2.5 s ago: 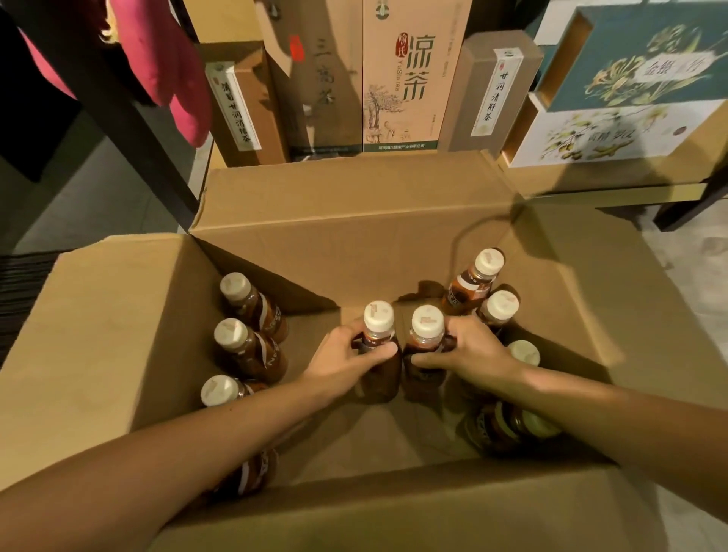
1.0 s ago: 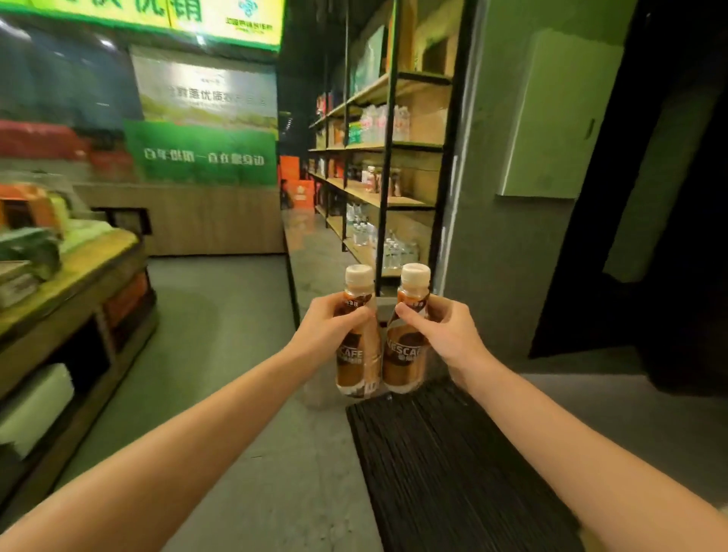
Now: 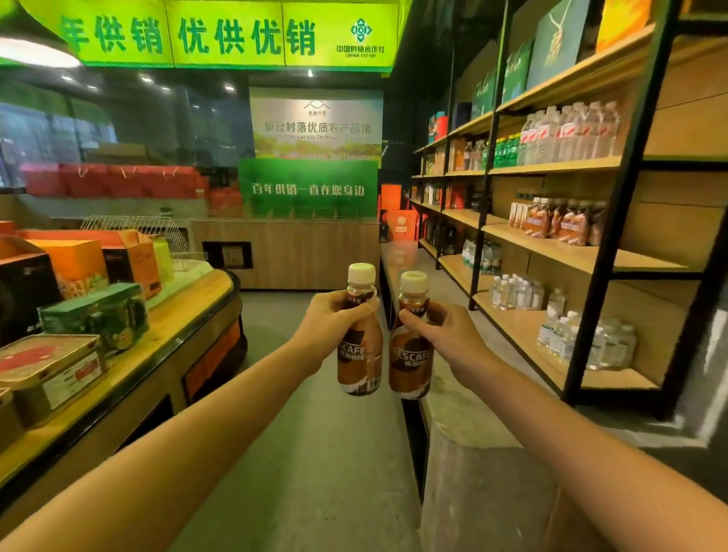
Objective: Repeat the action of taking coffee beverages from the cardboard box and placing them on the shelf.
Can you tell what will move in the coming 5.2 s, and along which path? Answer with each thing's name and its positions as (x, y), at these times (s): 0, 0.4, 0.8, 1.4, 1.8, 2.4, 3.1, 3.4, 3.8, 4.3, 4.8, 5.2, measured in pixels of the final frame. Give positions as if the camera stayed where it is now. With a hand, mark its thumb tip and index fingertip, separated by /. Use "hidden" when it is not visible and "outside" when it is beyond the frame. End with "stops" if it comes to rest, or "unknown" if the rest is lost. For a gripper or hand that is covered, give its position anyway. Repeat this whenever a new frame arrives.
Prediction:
Nescafe coffee bottle: (359, 333) (382, 274) (412, 244) (482, 231) (522, 217) (544, 218) (554, 221) (557, 222) (557, 221) (532, 212) hidden hidden
Nescafe coffee bottle: (411, 339) (412, 279) (433, 250) (498, 234) (528, 219) (540, 213) (549, 217) (554, 218) (554, 217) (538, 212) hidden hidden
left hand: (378, 295)/(378, 291) (391, 252)/(392, 251) (420, 228)/(422, 229) (490, 220)/(491, 220) (531, 206)/(533, 208) (553, 209)/(560, 209) (549, 236)/(557, 228) (553, 236)/(558, 229) (554, 236)/(558, 228) (532, 234)/(553, 216) (482, 268)/(513, 262) (460, 320)/(507, 318)
right hand: (399, 305)/(404, 293) (402, 255)/(406, 252) (429, 234)/(433, 232) (499, 226)/(504, 226) (535, 211)/(542, 211) (559, 211)/(565, 212) (549, 238)/(568, 237) (555, 239)/(571, 240) (555, 239)/(574, 239) (545, 244)/(567, 234) (493, 278)/(506, 273) (457, 320)/(460, 316)

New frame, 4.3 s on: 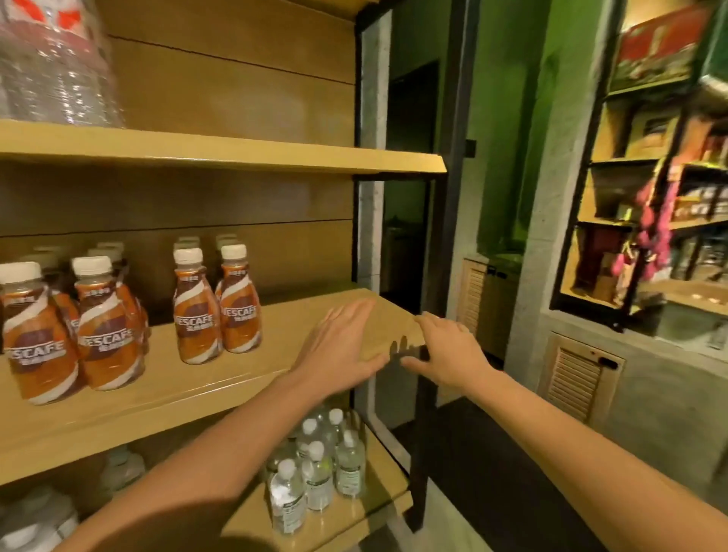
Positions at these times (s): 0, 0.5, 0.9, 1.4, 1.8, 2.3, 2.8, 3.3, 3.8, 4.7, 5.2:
Nescafe coffee bottle: hidden hidden hidden (702, 308) (702, 308) (702, 308) (702, 308) (702, 308) (703, 312) (720, 281) outside
Nescafe coffee bottle: hidden hidden hidden (719, 312) (719, 312) (719, 312) (719, 312) (719, 312) (719, 313) outside outside
left hand: (396, 349)/(379, 288) outside outside outside outside outside outside/(720, 289) (706, 302)/(695, 300) (709, 310)/(699, 305) outside/(723, 276) outside
right hand: (397, 351)/(412, 309) outside outside outside outside outside outside (718, 306)/outside (713, 309)/(721, 308) outside outside

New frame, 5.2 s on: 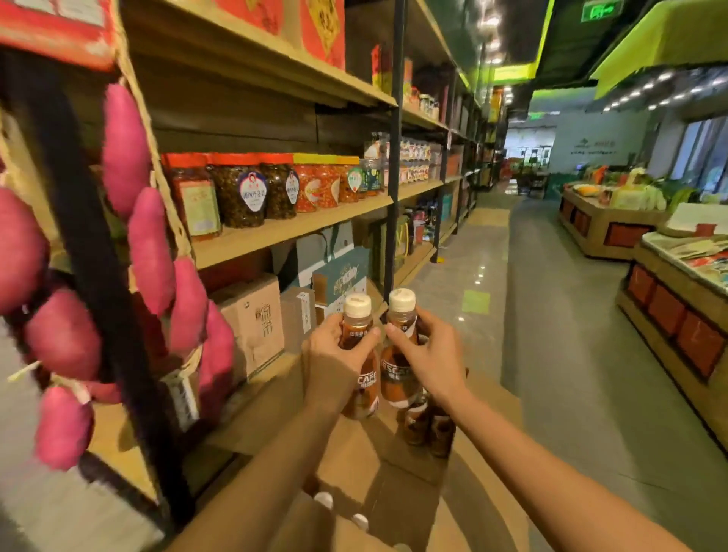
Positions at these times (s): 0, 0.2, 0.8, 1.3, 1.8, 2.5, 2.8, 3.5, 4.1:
Nescafe coffee bottle: (358, 357) (310, 444) hidden hidden hidden hidden hidden hidden hidden
Nescafe coffee bottle: (399, 351) (368, 416) hidden hidden hidden hidden hidden hidden hidden
left hand: (378, 328)/(367, 317) (335, 381)/(312, 366) unknown
right hand: (387, 326)/(390, 309) (340, 380)/(344, 357) unknown

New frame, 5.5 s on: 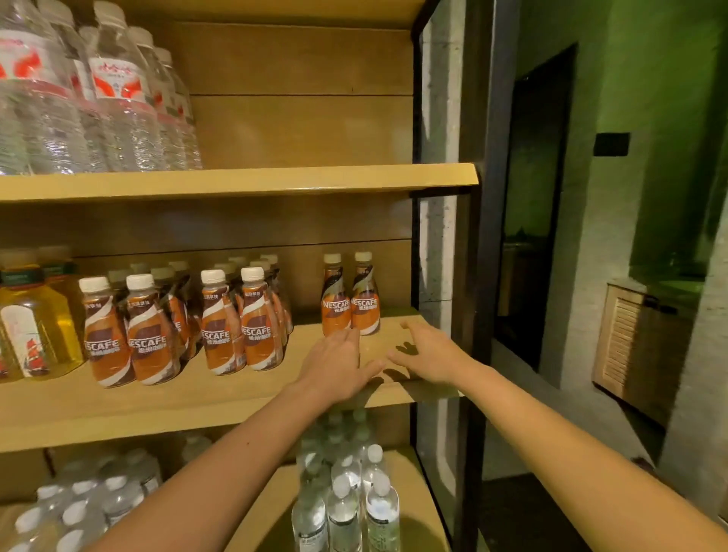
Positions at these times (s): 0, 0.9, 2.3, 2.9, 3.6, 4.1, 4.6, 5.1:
left hand: (392, 357)/(370, 326) outside outside outside outside outside outside outside
right hand: (385, 353)/(398, 323) outside outside outside outside outside outside outside

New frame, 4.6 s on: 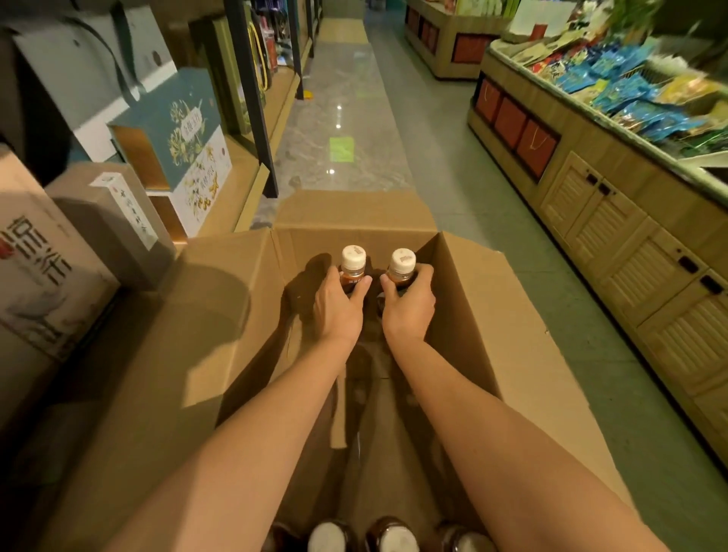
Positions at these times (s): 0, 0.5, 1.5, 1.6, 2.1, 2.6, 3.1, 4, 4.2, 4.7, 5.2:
Nescafe coffee bottle: (351, 290) (323, 251) hidden hidden hidden hidden hidden hidden hidden hidden hidden
Nescafe coffee bottle: (398, 293) (438, 217) hidden hidden hidden hidden hidden hidden hidden hidden hidden
left hand: (366, 275)/(347, 271) (352, 194)/(320, 173) unknown
right hand: (385, 277)/(403, 272) (410, 150)/(444, 138) unknown

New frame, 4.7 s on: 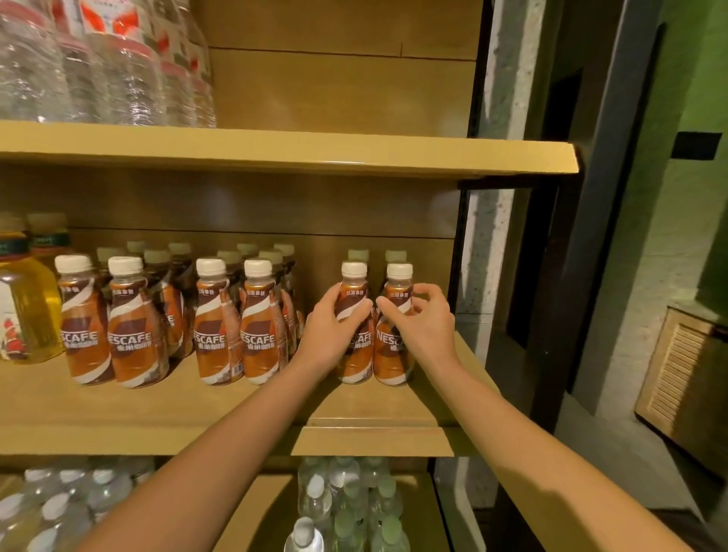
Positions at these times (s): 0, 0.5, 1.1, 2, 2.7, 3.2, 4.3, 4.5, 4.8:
Nescafe coffee bottle: (354, 324) (352, 319) (358, 308) (398, 348) hidden hidden hidden hidden hidden
Nescafe coffee bottle: (394, 326) (393, 320) (395, 309) (444, 348) hidden hidden hidden hidden hidden
left hand: (370, 300)/(360, 283) (367, 361)/(331, 340) (373, 352)/(336, 332) outside unknown
right hand: (377, 300)/(406, 288) (378, 363)/(404, 362) (383, 352)/(420, 334) outside unknown

